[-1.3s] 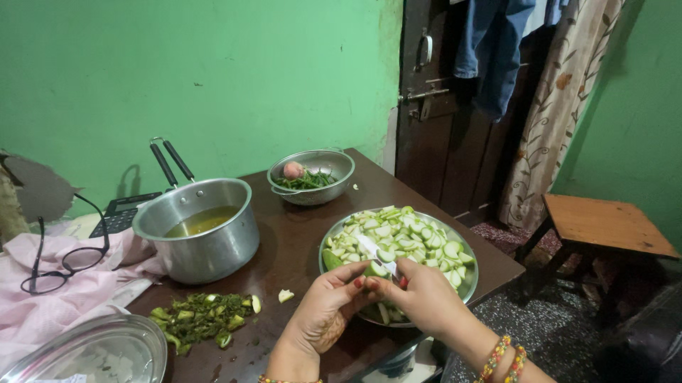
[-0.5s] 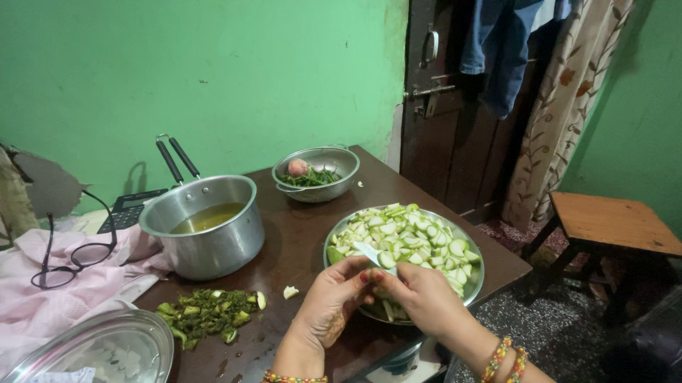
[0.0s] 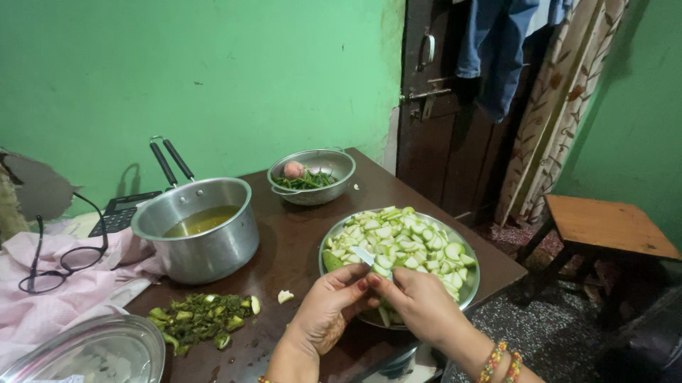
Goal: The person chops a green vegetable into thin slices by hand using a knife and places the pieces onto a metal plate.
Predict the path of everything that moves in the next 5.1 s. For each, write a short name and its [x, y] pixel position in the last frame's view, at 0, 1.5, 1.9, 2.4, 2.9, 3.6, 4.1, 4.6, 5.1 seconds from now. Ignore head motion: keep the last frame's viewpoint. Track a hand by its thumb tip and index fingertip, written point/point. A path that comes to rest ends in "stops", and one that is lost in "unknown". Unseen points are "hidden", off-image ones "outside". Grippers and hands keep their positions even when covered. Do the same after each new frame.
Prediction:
small knife with red handle: [370, 261] [376, 252] [372, 257] [365, 265] [371, 258] [366, 264] [367, 260] [363, 266] [397, 238]
left hand: [363, 282]/[372, 270] [365, 280]/[373, 265] [363, 280]/[373, 268] [367, 279]/[373, 275] [365, 280]/[374, 268] [365, 279]/[369, 274] [362, 281]/[370, 271] [364, 278]/[368, 270] [358, 271]/[361, 251]
right hand: [374, 279]/[399, 298] [376, 284]/[401, 281] [373, 281]/[399, 287] [373, 280]/[395, 299] [375, 283]/[397, 285] [370, 281]/[397, 297] [373, 283]/[396, 290] [372, 278]/[386, 294] [397, 257]/[424, 266]

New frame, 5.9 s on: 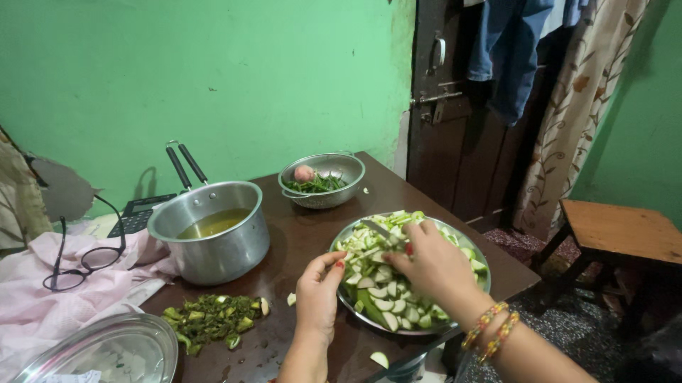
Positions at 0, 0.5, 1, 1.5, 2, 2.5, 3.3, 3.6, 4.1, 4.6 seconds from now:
small knife with red handle: [385, 234] [385, 302] [366, 345] [368, 337] [411, 247] [368, 326] [390, 251] [418, 238] [451, 231] [496, 229]
pale gourd slice: [379, 360] [379, 360] [378, 346] [380, 340] [387, 341] [381, 330] hidden hidden hidden hidden
left hand: [341, 265]/[345, 256] [334, 265]/[339, 257] [314, 267]/[316, 258] [277, 303]/[279, 294] [306, 324]/[305, 315] [309, 325]/[306, 317] [309, 326]/[307, 321] [309, 324]/[308, 319] [307, 321]/[305, 314] [348, 300]/[343, 299]
right hand: [386, 257]/[407, 235] [386, 329]/[409, 327] [388, 373]/[387, 350] [391, 364]/[391, 343] [409, 273]/[440, 276] [393, 351]/[399, 339] [404, 282]/[413, 276] [432, 242]/[436, 251] [449, 237]/[459, 241] [491, 238]/[483, 252]

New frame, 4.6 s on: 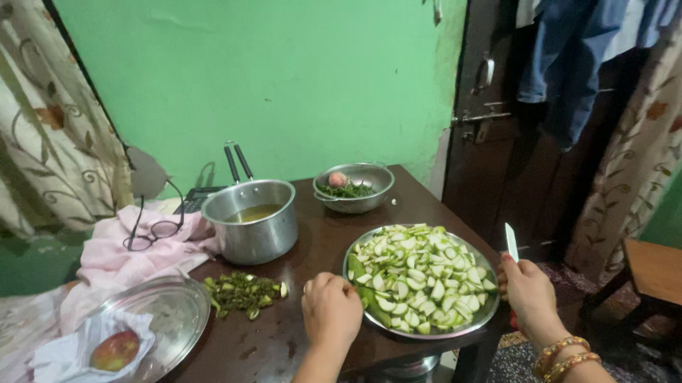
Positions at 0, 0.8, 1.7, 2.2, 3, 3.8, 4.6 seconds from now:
small knife with red handle: [513, 249] [510, 247] [507, 246] [508, 248] [421, 257] [401, 261] [394, 264]
long green gourd piece: [371, 303] [361, 260] [403, 218] [397, 225] [389, 285] [379, 287] [374, 291]
left hand: [352, 289]/[348, 288] [379, 278]/[352, 280] [395, 245]/[384, 219] [385, 244]/[380, 227] [381, 289]/[381, 287] stops
right hand: [506, 256]/[498, 270] [503, 255]/[502, 274] [499, 254]/[497, 274] [501, 257]/[499, 276] [417, 272]/[425, 288] [401, 275]/[415, 299] [397, 276]/[416, 302]

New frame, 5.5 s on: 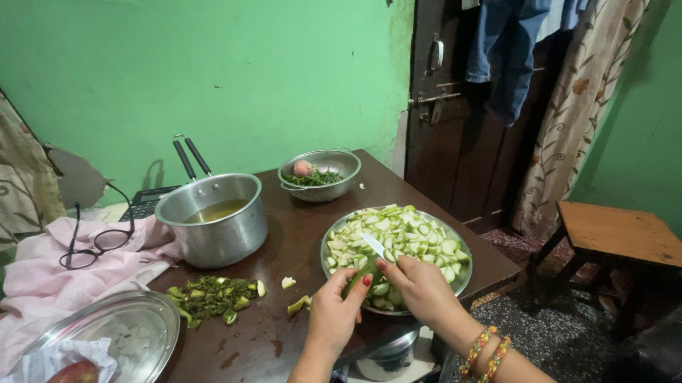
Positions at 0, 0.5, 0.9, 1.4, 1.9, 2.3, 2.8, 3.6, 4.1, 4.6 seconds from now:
small knife with red handle: [378, 249] [373, 250] [377, 248] [366, 253] [371, 251] [364, 257] [366, 252] [364, 256] [358, 263] [359, 259]
right hand: [379, 263]/[403, 284] [378, 265]/[398, 289] [375, 268]/[401, 286] [373, 268]/[392, 291] [371, 272]/[397, 290] [373, 270]/[387, 292] [370, 272]/[393, 293] [369, 276]/[392, 292] stops

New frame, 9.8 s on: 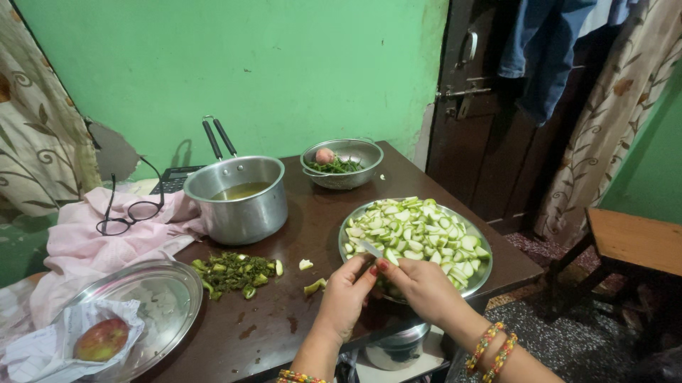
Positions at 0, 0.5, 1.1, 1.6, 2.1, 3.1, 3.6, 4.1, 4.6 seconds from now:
right hand: [383, 265]/[391, 284] [381, 267]/[399, 285] [383, 266]/[402, 281] [380, 266]/[393, 285] [381, 269]/[404, 281] [381, 269]/[405, 283] [380, 267]/[387, 281] [384, 261]/[401, 284] [381, 269]/[403, 282]

